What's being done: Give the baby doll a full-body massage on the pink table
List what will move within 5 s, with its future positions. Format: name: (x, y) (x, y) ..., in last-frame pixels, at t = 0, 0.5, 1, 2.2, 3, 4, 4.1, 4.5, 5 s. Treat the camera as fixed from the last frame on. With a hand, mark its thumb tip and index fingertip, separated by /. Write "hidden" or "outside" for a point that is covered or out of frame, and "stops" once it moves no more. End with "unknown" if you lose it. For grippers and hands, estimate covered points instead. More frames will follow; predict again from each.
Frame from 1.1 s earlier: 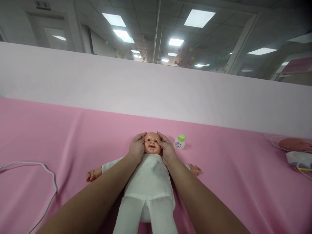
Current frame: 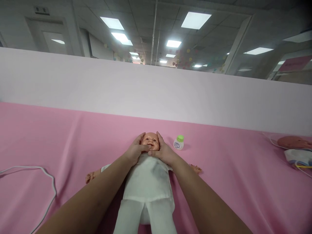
left hand: (152, 146)/(146, 133) (152, 144)/(149, 133) (151, 147)/(146, 135) (145, 142)/(145, 134) (147, 144)/(145, 134) (149, 146)/(144, 134) (148, 145)/(144, 134) (143, 138)/(145, 134) (150, 146)/(145, 134)
right hand: (150, 153)/(158, 132) (151, 149)/(158, 132) (150, 149)/(157, 131) (157, 142)/(156, 133) (153, 144)/(155, 132) (150, 146)/(155, 133) (152, 145)/(155, 133) (157, 139)/(154, 134) (149, 148)/(154, 134)

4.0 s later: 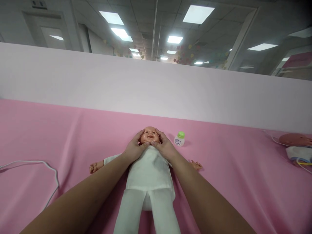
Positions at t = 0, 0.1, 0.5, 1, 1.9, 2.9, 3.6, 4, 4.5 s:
left hand: (150, 142)/(144, 130) (149, 141)/(144, 130) (143, 134)/(145, 130) (151, 142)/(145, 130) (145, 137)/(145, 130) (144, 136)/(145, 130) (147, 139)/(145, 130) (143, 135)/(144, 131) (148, 141)/(143, 131)
right hand: (151, 142)/(155, 129) (152, 141)/(155, 129) (158, 135)/(155, 130) (149, 144)/(155, 130) unknown

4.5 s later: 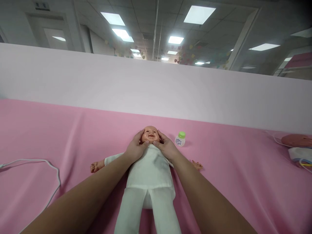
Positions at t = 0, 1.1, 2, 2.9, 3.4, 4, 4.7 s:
left hand: (149, 140)/(144, 130) (144, 134)/(144, 130) (172, 132)/(176, 139) (165, 128)/(172, 139) (125, 142)/(142, 142) (126, 145)/(144, 148) (123, 144)/(142, 143)
right hand: (153, 142)/(157, 130) (166, 135)/(163, 132) (180, 142)/(177, 133) (182, 132)/(177, 125) (125, 178)/(123, 153) (116, 215)/(117, 168) outside/(120, 168)

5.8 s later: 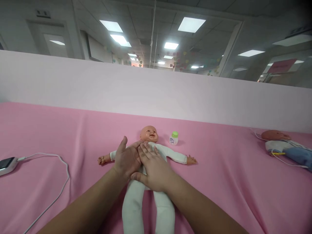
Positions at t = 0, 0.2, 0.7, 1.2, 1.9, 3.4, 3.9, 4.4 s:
left hand: (128, 137)/(147, 139) (127, 136)/(142, 138) (140, 144)/(145, 144) (143, 144)/(147, 144) (149, 212)/(164, 181) (140, 154)/(142, 145) (158, 192)/(173, 183) (145, 152)/(146, 144)
right hand: (129, 178)/(137, 148) (134, 182)/(136, 155) (143, 198)/(137, 168) (159, 155)/(160, 149) (160, 155)/(159, 150) (156, 156)/(156, 147) (157, 156)/(157, 148) (160, 158)/(159, 149)

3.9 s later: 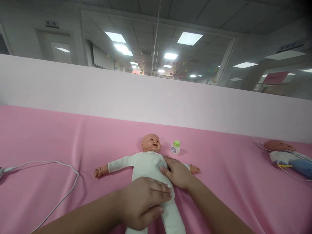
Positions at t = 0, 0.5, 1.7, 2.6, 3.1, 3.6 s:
left hand: (164, 215)/(180, 202) (147, 163)/(148, 154) (151, 180)/(159, 168) (146, 162)/(145, 154) (144, 161)/(144, 152) (115, 165)/(119, 159)
right hand: (160, 168)/(159, 158) (163, 171)/(161, 160) (163, 167)/(164, 160) (162, 191)/(154, 178) (158, 167)/(158, 157) (186, 173)/(186, 171)

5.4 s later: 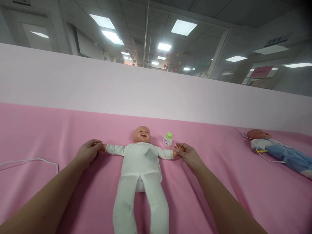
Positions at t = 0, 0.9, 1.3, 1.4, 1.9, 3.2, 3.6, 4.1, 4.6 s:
right hand: (174, 151)/(176, 145) (177, 147)/(176, 150) (178, 151)/(176, 149) (178, 151)/(176, 151) (176, 146)/(175, 152) (178, 152)/(176, 148) (177, 153)/(177, 153) (179, 151)/(176, 148) (178, 152)/(177, 154)

